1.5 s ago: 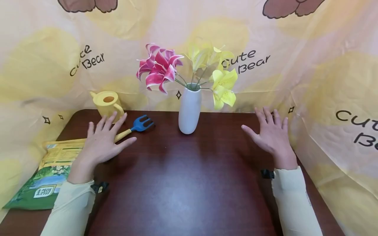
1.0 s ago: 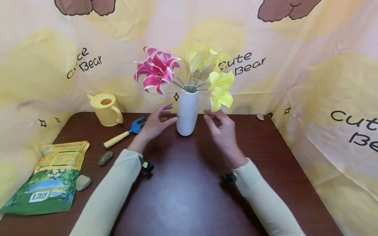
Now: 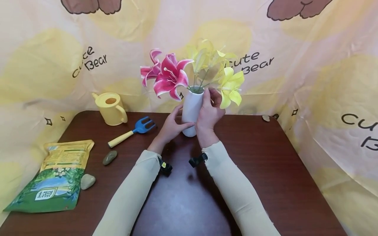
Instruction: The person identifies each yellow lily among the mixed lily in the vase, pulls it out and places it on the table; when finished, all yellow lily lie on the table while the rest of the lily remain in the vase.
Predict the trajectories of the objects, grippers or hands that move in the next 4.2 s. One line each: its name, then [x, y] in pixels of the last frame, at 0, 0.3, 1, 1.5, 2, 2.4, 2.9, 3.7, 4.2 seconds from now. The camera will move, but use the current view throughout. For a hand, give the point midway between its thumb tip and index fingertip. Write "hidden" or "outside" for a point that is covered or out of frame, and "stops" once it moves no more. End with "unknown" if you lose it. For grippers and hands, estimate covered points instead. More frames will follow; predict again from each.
yellow lily: [230, 88] [231, 86] [248, 85] [260, 84] [239, 94] [228, 108] [223, 116] [220, 119] [219, 119]
right hand: [210, 88] [211, 87] [223, 87] [235, 94] [237, 109] [232, 122] [228, 129] [225, 132] [221, 119]

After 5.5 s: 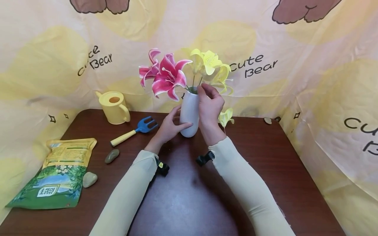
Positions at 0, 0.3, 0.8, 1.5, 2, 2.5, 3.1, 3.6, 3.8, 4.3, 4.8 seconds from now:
long-stemmed yellow lily: [210, 64] [211, 65] [219, 64] [225, 61] [236, 51] [293, 12] [278, 55] [245, 107] [242, 112] [239, 114] [234, 116]
right hand: [202, 85] [201, 84] [205, 80] [207, 78] [214, 69] [256, 39] [267, 78] [248, 121] [246, 124] [243, 127] [239, 127]

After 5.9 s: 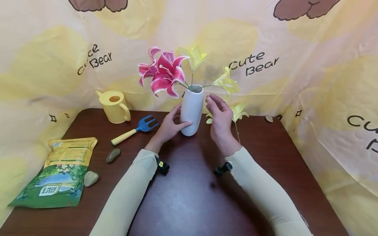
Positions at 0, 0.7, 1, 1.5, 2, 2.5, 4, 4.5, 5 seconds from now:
yellow lily: [225, 81] [225, 80] [229, 70] [246, 55] [265, 70] [259, 108] [253, 117] stops
right hand: [212, 96] [208, 83] [211, 77] [230, 68] [255, 88] [260, 122] [236, 96] [200, 80] [197, 80]

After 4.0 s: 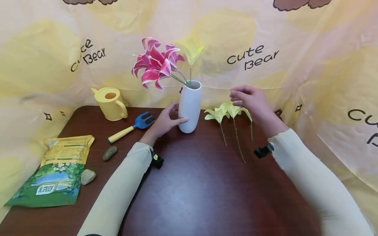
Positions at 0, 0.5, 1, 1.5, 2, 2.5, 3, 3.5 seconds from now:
yellow lily: [191, 53] [191, 53] [194, 53] [215, 31] [259, 28] [274, 78] [276, 100] [266, 112]
right hand: [234, 92] [197, 75] [194, 75] [207, 56] [249, 57] [273, 96] [278, 115] [271, 125]

